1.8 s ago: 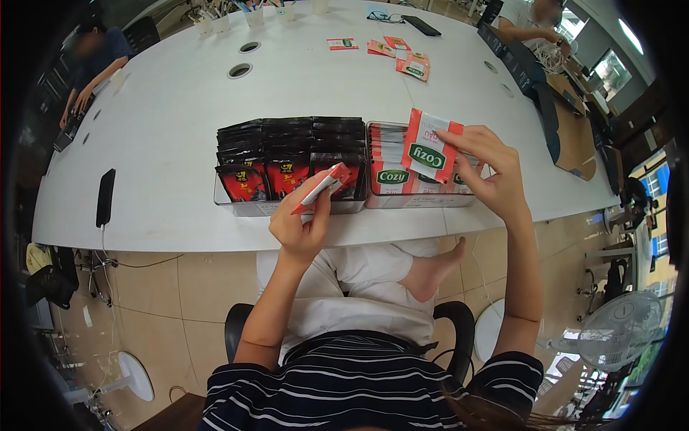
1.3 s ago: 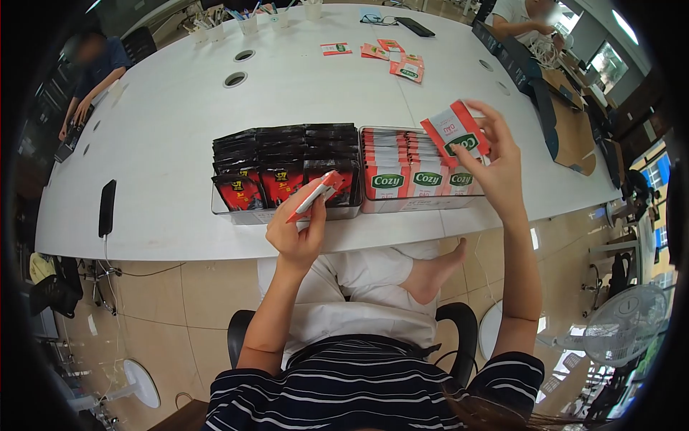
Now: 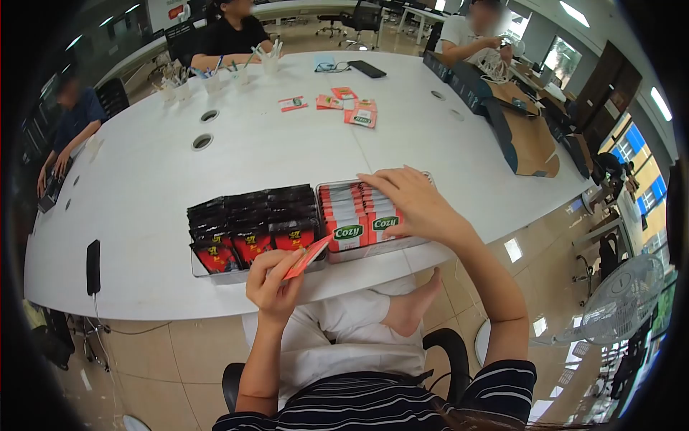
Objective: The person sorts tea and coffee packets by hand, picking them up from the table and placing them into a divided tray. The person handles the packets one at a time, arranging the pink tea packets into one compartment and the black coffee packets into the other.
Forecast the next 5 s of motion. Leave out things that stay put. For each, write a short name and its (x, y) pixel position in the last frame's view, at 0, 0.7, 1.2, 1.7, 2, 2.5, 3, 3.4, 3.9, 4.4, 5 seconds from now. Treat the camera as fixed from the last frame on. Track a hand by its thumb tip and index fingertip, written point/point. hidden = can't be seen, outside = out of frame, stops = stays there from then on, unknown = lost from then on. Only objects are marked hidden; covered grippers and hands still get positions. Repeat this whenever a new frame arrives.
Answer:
pink Cozy tea packet: (308, 258) (304, 268) (313, 263) (427, 205) (423, 217) stops
left hand: (299, 263)/(295, 251) (305, 266)/(304, 254) (301, 264)/(296, 260) (326, 264)/(334, 250) (323, 267)/(333, 251) (326, 265)/(333, 250) (323, 265)/(332, 249) (323, 264)/(333, 250) (322, 265)/(332, 250) (325, 264)/(334, 249) (327, 261)/(334, 252)
right hand: (390, 234)/(364, 178) (328, 270)/(315, 262) (331, 262)/(321, 250) (436, 208)/(433, 191) (428, 219)/(429, 207) (427, 224)/(424, 208) (422, 227)/(388, 165) (421, 226)/(387, 169) (406, 235)/(399, 220) (393, 259)/(390, 241) (383, 246)/(388, 234)

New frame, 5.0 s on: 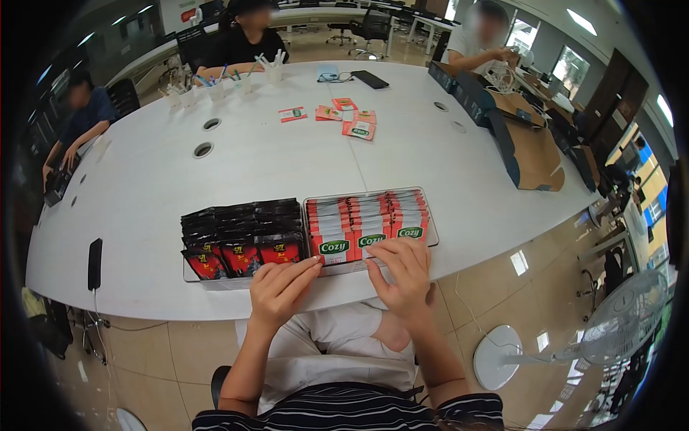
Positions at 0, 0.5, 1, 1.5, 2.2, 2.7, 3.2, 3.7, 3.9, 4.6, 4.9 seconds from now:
pale pink Cozy tea packet: (360, 129) (360, 129) (365, 132) (371, 114) (362, 103) (343, 116) (334, 121) (345, 297) (335, 285) (371, 219) (337, 250)
pale pink Cozy tea packet: hidden hidden hidden hidden hidden hidden hidden (337, 301) (322, 289) (268, 275) (273, 266)
left hand: (310, 275)/(315, 267) (308, 175)/(313, 161) (357, 143)/(367, 126) (377, 115)/(382, 109) (357, 109)/(369, 98) (337, 124)/(346, 114) (333, 120)/(341, 117) (345, 289)/(350, 275) (325, 289)/(322, 268) (270, 280)/(265, 254) (278, 276)/(268, 250)
right hand: (366, 263)/(371, 251) (355, 267)/(356, 254) (357, 267)/(357, 254) (360, 270)/(358, 251) (363, 271)/(360, 252) (364, 271)/(360, 253) (363, 267)/(362, 251) (355, 279)/(370, 248) (354, 284)/(354, 256) (363, 226)/(372, 218) (334, 260)/(343, 240)

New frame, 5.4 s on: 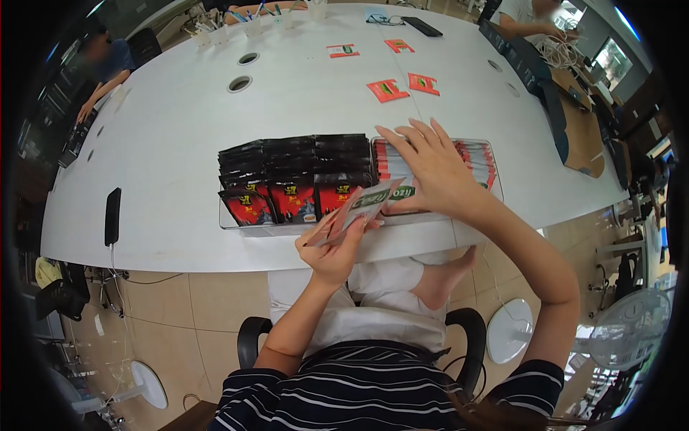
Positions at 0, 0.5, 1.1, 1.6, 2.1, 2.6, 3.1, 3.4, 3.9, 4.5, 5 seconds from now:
pale pink Cozy tea packet: (363, 208) (365, 219) (444, 193) stops
pale pink Cozy tea packet: (351, 219) (351, 228) (370, 209) (385, 207) (386, 262) (483, 189) stops
left hand: (358, 217)/(350, 192) (366, 219)/(359, 197) (364, 218)/(353, 201) (360, 216)/(344, 193) (377, 235)/(359, 214) (395, 228)/(407, 212) (395, 228)/(404, 215) (394, 227)/(404, 216) (392, 224)/(404, 214) (402, 225)/(413, 214) (616, 238)/(649, 270)
right hand: (393, 206)/(385, 130) (401, 223)/(392, 200) (446, 200)/(440, 179) (439, 203)/(417, 134) (407, 252)/(394, 249) (493, 190)/(495, 178) (475, 200)/(458, 132) (480, 191)/(464, 132) (452, 221)/(452, 209) (458, 201)/(469, 203) (466, 201)/(467, 200)

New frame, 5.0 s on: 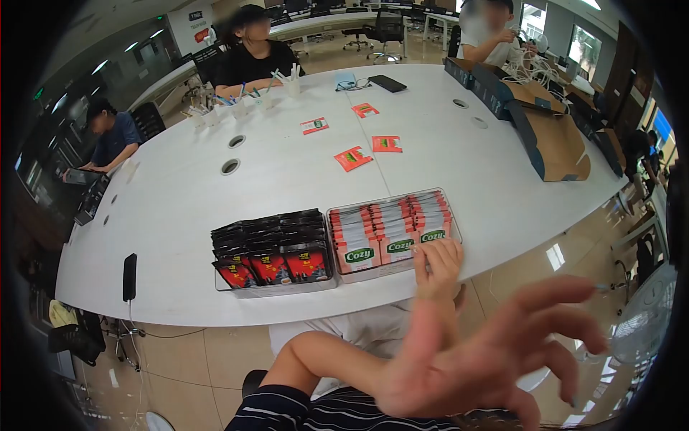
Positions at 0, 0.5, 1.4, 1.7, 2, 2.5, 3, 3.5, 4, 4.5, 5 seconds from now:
red-orange tea packet: (386, 144) (386, 144) (386, 144) (386, 144) (386, 144) (386, 144) (391, 144) (334, 113) (321, 126) (337, 132) (344, 268)
red-orange tea packet: (352, 158) (352, 158) (352, 158) (352, 158) (352, 158) (358, 157) (388, 142) (331, 114) (319, 125) (334, 126) (342, 264)
pink and white Cozy tea packet: (314, 126) (314, 126) (314, 126) (314, 126) (314, 126) (314, 126) (314, 126) (318, 127) (322, 127) (334, 138) (356, 254)
left hand: (440, 269)/(581, 279) (461, 277)/(617, 277) (528, 301)/(636, 306) (569, 366)/(620, 358) (498, 274)/(512, 269) (352, 174)/(353, 162) (383, 148)/(387, 136) (326, 119)/(328, 112) (312, 133)/(308, 131) (326, 131)/(331, 139) (340, 258)/(336, 228)
right hand: (416, 249)/(418, 249) (418, 249)/(418, 249) (418, 248)/(419, 251) (416, 249)/(419, 251) (412, 257)/(417, 256) (366, 272)/(374, 258) (364, 275)/(373, 260) (363, 277)/(371, 262) (363, 277)/(371, 263) (371, 278)/(375, 264) (376, 246)/(368, 230)

